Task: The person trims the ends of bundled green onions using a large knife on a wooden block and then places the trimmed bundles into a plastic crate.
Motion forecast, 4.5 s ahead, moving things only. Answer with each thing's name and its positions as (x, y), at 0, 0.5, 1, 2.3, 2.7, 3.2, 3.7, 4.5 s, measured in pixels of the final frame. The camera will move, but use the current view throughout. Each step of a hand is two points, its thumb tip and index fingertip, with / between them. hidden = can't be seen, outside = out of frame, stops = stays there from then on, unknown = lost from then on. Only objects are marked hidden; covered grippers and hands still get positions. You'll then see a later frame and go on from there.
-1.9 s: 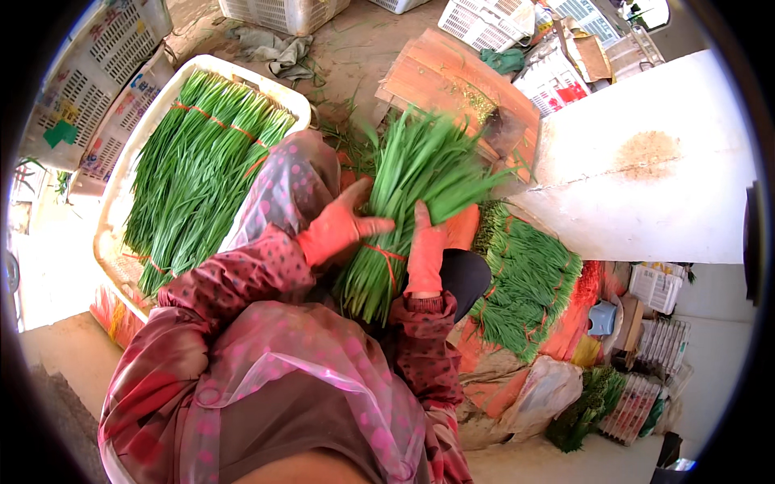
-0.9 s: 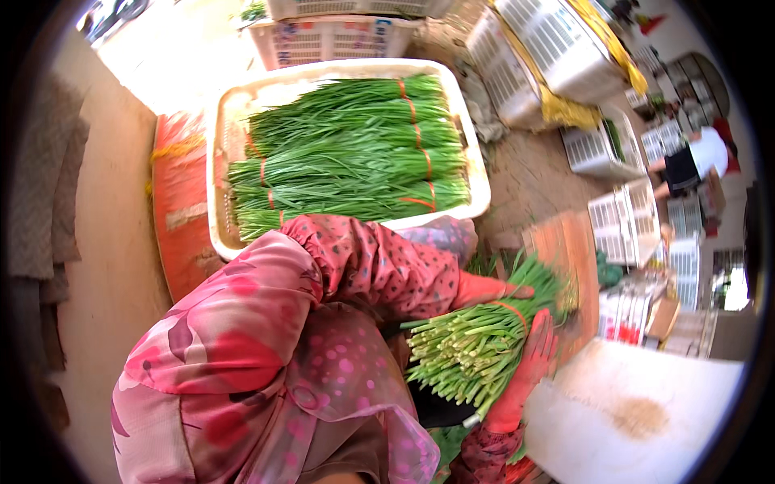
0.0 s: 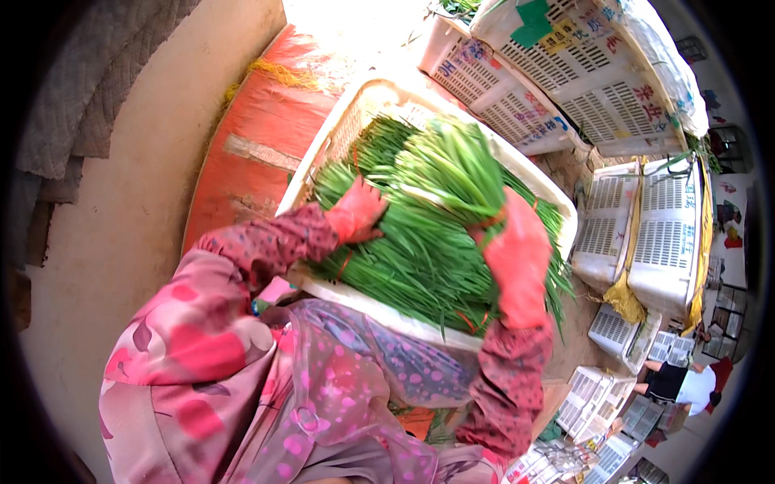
green onion bundle with red band: (466, 188) (419, 198) (415, 189) (440, 202) stops
green onion bundle with red band: hidden hidden hidden (339, 474) (339, 474) (335, 467) outside (463, 463)
left hand: (378, 238)/(383, 197) (380, 222)/(379, 211) (390, 170)/(375, 161) (378, 111)/(372, 97) (497, 322)/(510, 314) (507, 340)/(520, 325) (449, 434)/(467, 429) (433, 443)/(451, 438)
right hand: (476, 224)/(497, 198) (394, 185)/(400, 171) (415, 178)/(435, 171) (452, 456)/(450, 450) (319, 442)/(311, 432) (322, 445)/(320, 437) outside (449, 454)/(459, 460)

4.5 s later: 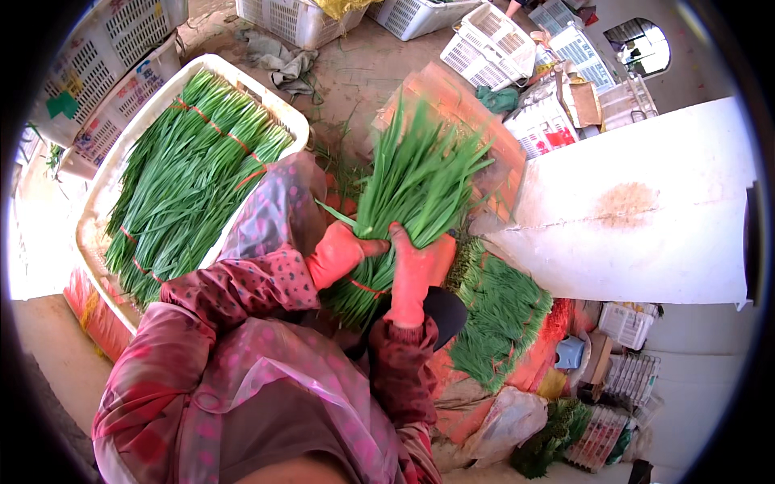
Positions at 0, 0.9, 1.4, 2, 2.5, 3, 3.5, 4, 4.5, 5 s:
green onion bundle with red band: (397, 215) (389, 233) (388, 236) (393, 238) (392, 236) (386, 224) (375, 226) (364, 221) (365, 221) (354, 218)
left hand: (381, 244)/(387, 219) (369, 247)/(377, 231) (375, 262)/(385, 244) (377, 266)/(389, 248) (376, 261)/(387, 245) (369, 250)/(377, 241) (360, 245)/(372, 233) (357, 238)/(366, 231) (361, 233)/(370, 227) (348, 225)/(357, 222)
right hand: (401, 228)/(426, 216) (494, 236)/(510, 217) (489, 196)/(491, 184) (485, 179)/(485, 168) (490, 197)/(481, 182) (401, 248)/(401, 238) (389, 245)/(395, 217) (389, 230)/(394, 232) (390, 252)/(388, 255) (400, 296)/(401, 281)

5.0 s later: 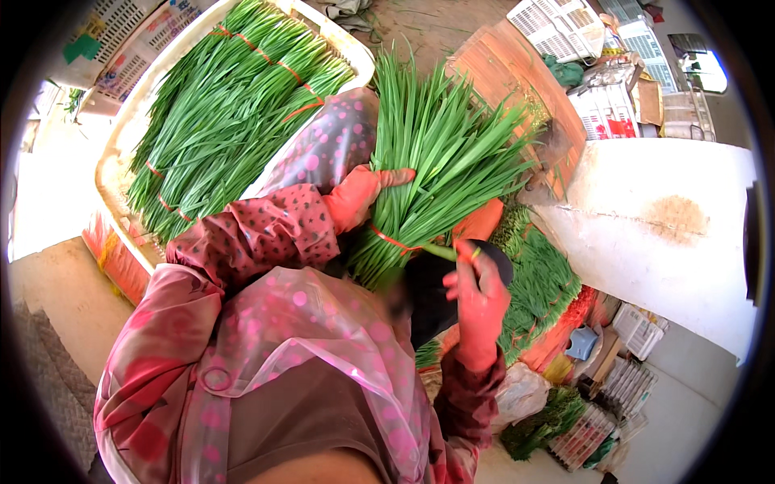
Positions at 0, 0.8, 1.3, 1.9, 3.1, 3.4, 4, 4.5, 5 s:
green onion bundle with red band: (424, 169) (430, 172) (428, 169) (428, 171) (429, 176) (416, 175) (410, 166) (406, 164) (407, 159)
left hand: (409, 175)/(417, 172) (419, 189)/(426, 181) (416, 182)/(424, 177) (418, 185)/(422, 175) (415, 199)/(411, 168) (397, 188)/(404, 171) (399, 189)/(407, 173) (400, 193)/(406, 177) (397, 191)/(404, 181)
right hand: (456, 260)/(458, 245) (435, 192)/(447, 189) (452, 206)/(449, 202) (418, 212)/(451, 195) (423, 205)/(438, 193) (430, 212)/(446, 196) (502, 212)/(511, 193) (409, 196)/(421, 177) (405, 215)/(410, 209)

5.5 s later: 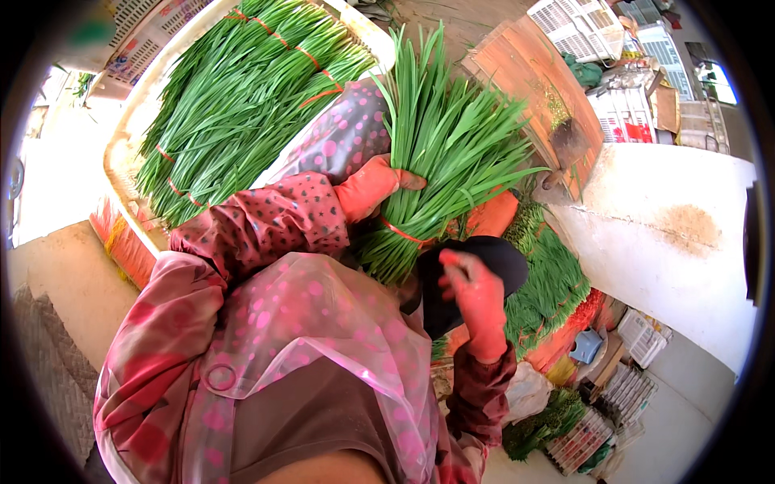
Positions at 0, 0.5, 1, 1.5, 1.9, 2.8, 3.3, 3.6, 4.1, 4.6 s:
green onion bundle with red band: (432, 155) (433, 158) (466, 156) (442, 170) (439, 162) (456, 164) (456, 165) (465, 177) (482, 190) (481, 186)
left hand: (423, 184)/(433, 168) (422, 184)/(432, 170) (459, 157)/(467, 152) (434, 166)/(440, 141) (424, 166)/(437, 135) (428, 175)/(444, 141) (432, 181)/(450, 145) (452, 197)/(476, 158) (456, 205)/(478, 172) (458, 209)/(481, 173)
right hand: (445, 263)/(441, 252) (418, 250)/(424, 253) (478, 199)/(473, 184) (458, 204)/(469, 190) (463, 210)/(468, 198) (569, 220)/(557, 211) (540, 218)/(536, 209) (567, 175)/(564, 157) (575, 150)/(578, 150) (569, 150)/(564, 156)

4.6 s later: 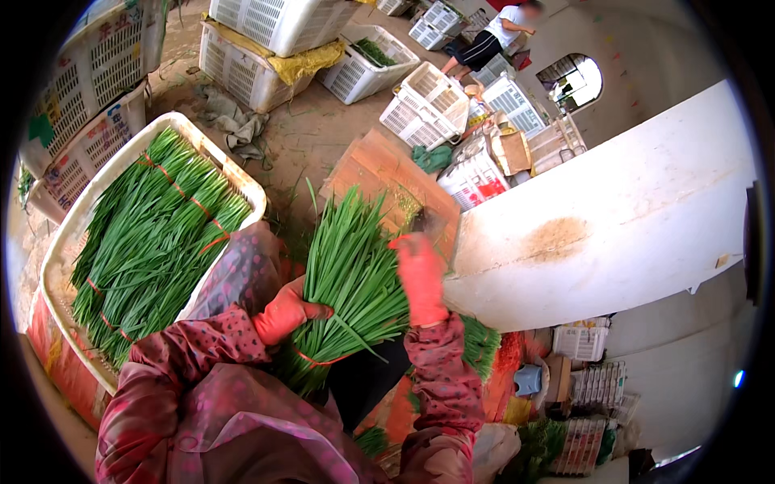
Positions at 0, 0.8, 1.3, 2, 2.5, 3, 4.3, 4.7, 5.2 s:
green onion bundle with red band: (343, 294) (334, 284) (335, 286) (319, 297) (338, 285) (325, 290) (375, 286) (328, 276) (334, 140)
left hand: (330, 316)/(341, 285) (321, 302)/(330, 277) (321, 308)/(330, 276) (304, 304)/(310, 280) (315, 309)/(324, 281) (309, 301)/(317, 274) (396, 303)/(374, 209) (344, 228)/(349, 208) (265, 142)/(294, 141)
right hand: (405, 242)/(404, 249) (454, 288)/(450, 280) (413, 284)/(410, 262) (377, 326)/(379, 321) (337, 307)/(335, 299) (411, 315)/(421, 307) (374, 288)/(390, 272) (318, 287)/(352, 260) (371, 327)/(369, 312)

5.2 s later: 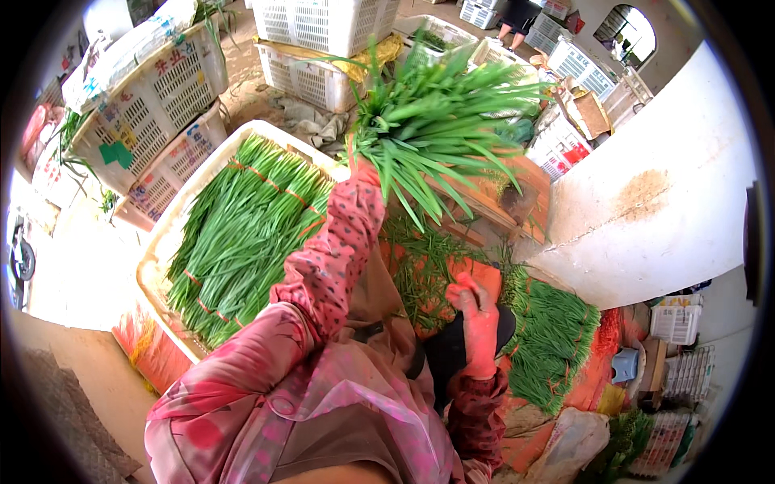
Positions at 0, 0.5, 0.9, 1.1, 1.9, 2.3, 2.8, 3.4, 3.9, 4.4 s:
green onion bundle with red band: (418, 121) hidden hidden hidden hidden hidden hidden hidden (445, 241) (445, 242)
right hand: (472, 293)/(470, 279) (394, 204)/(423, 156) (493, 199)/(496, 178) (466, 182)/(472, 168) (445, 211)/(441, 213) (435, 366)/(427, 371) (493, 242)/(480, 242) (472, 226)/(480, 216) (480, 231)/(483, 203) (481, 263)/(470, 269)

